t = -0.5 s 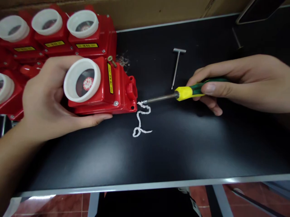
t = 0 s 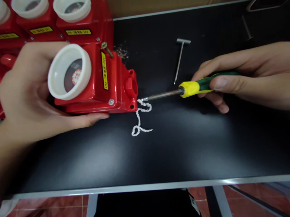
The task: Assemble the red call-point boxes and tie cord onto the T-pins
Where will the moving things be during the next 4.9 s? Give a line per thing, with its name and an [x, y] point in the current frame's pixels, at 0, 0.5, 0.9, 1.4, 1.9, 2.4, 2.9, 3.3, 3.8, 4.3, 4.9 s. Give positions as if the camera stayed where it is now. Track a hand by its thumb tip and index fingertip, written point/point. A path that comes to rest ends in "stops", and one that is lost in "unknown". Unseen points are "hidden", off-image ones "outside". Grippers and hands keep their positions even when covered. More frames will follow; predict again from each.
green and yellow screwdriver: [196, 87] [194, 89] [193, 92] [190, 92] [185, 97] [185, 97] [185, 93] [182, 93] [182, 94] [181, 90] [183, 91]
red call-point box: hidden [94, 86] [99, 91] [99, 92] [98, 91] [99, 93] [98, 91] stops
right hand: [200, 86]/[186, 90] [190, 101]/[183, 89] [194, 108]/[191, 93] [191, 109]/[198, 88] [193, 89]/[179, 89] [198, 85]/[183, 87] [199, 91]/[190, 83] [194, 108]/[191, 85] [191, 109]/[188, 85] [191, 110]/[186, 83] [197, 105]/[190, 77]

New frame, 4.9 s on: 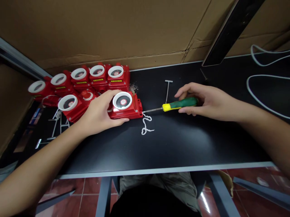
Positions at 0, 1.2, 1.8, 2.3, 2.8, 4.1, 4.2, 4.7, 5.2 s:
green and yellow screwdriver: [171, 107] [171, 106] [170, 104] [172, 108] [171, 105] [183, 109] stops
white cord: [145, 124] [145, 124] [145, 124] [145, 124] [145, 124] [145, 124] [145, 114] [147, 118] hidden
metal T-pin: [168, 90] [168, 90] [168, 90] [168, 90] [168, 90] [168, 90] [168, 90] [165, 100] [180, 86]
left hand: [127, 119]/[124, 95] [128, 118]/[125, 95] [128, 118]/[125, 95] [128, 119]/[125, 96] [128, 119]/[125, 96] [145, 135]/[151, 130] [146, 129]/[147, 126] [148, 125]/[142, 133] [160, 121]/[151, 125]
right hand: [177, 113]/[175, 99] [178, 113]/[171, 96] [176, 112]/[169, 96] [183, 101]/[166, 93] [179, 112]/[168, 101] [191, 84]/[188, 94] [183, 82]/[175, 91] [164, 99]/[165, 102] [180, 92]/[176, 92]

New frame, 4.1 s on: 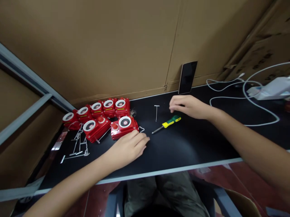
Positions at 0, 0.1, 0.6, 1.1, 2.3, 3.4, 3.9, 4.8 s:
white cord: [142, 129] [143, 130] [142, 131] hidden [142, 131] [145, 135] [149, 124] [151, 126]
metal T-pin: [156, 112] [156, 112] [156, 118] [158, 110] [149, 131] [150, 135] [156, 115] [154, 117]
left hand: [144, 144]/[148, 141] [145, 141]/[146, 139] [144, 136]/[141, 142] [149, 131]/[146, 136] [148, 127]/[143, 130] [147, 135]/[146, 139] [145, 132]/[144, 139] [146, 139]/[147, 146]
right hand: [168, 108]/[170, 113] [164, 106]/[162, 112] [156, 118]/[157, 120] [161, 113]/[157, 113] [152, 133]/[148, 133] [153, 134]/[153, 137] [161, 117]/[160, 118] [157, 118]/[157, 119]

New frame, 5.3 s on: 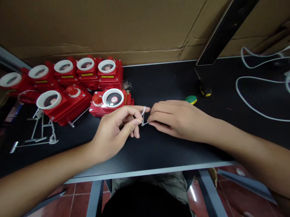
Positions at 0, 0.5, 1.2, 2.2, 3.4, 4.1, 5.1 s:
white cord: [143, 116] [143, 119] [146, 116] [140, 114] [151, 115] [151, 111] [153, 117]
metal T-pin: [146, 124] [151, 125] [160, 127] [149, 126] [162, 127] stops
left hand: [140, 119]/[138, 124] [144, 115]/[139, 121] [144, 126]/[144, 126] [142, 121]/[152, 122] [145, 125]/[148, 120] [144, 127]/[148, 133] [145, 128]/[147, 130]
right hand: [151, 123]/[152, 123] [145, 123]/[143, 113] [145, 112]/[147, 116] [147, 119]/[146, 121] [154, 108]/[158, 106] [154, 100]/[157, 96] [158, 109]/[154, 110]

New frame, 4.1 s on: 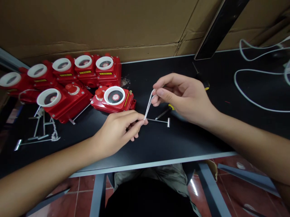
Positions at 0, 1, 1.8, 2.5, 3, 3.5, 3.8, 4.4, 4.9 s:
white cord: [149, 105] [150, 111] [146, 118] [145, 117] [145, 117] [143, 116] [142, 115] stops
left hand: [142, 122]/[147, 127] [143, 122]/[146, 124] [141, 120]/[146, 123] [145, 120]/[146, 125] [145, 121]/[146, 127] [147, 120]/[144, 125] [144, 120]/[141, 125] [142, 118]/[144, 125] [144, 118]/[143, 122]
right hand: [151, 94]/[154, 90] [155, 103]/[151, 104] [150, 127]/[150, 133] [147, 116]/[148, 119] [144, 124]/[149, 118] [142, 127]/[150, 117] [145, 119]/[147, 121] [144, 118]/[143, 121] [139, 124]/[147, 123]

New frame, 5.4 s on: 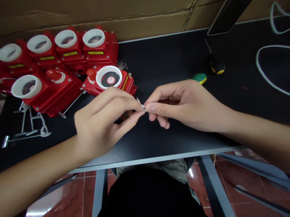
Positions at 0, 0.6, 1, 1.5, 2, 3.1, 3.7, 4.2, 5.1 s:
white cord: [143, 106] [142, 106] [142, 107] [141, 114] [143, 118] [144, 109] [143, 107] [143, 109] [148, 106]
metal T-pin: hidden hidden hidden hidden [165, 112] hidden hidden hidden [154, 109]
left hand: [142, 109]/[143, 115] [150, 122]/[148, 119] [150, 123]/[146, 119] [142, 121]/[142, 123] [141, 123]/[139, 123] [149, 117]/[144, 112] [145, 116]/[139, 115] [140, 113]/[144, 115] [143, 110]/[148, 111]
right hand: [137, 121]/[148, 115] [136, 120]/[144, 118] [137, 122]/[144, 120] [142, 117]/[148, 116] [143, 125]/[144, 120] [145, 114]/[153, 111] [144, 117]/[155, 107] [140, 121]/[148, 114] [146, 111]/[157, 111]

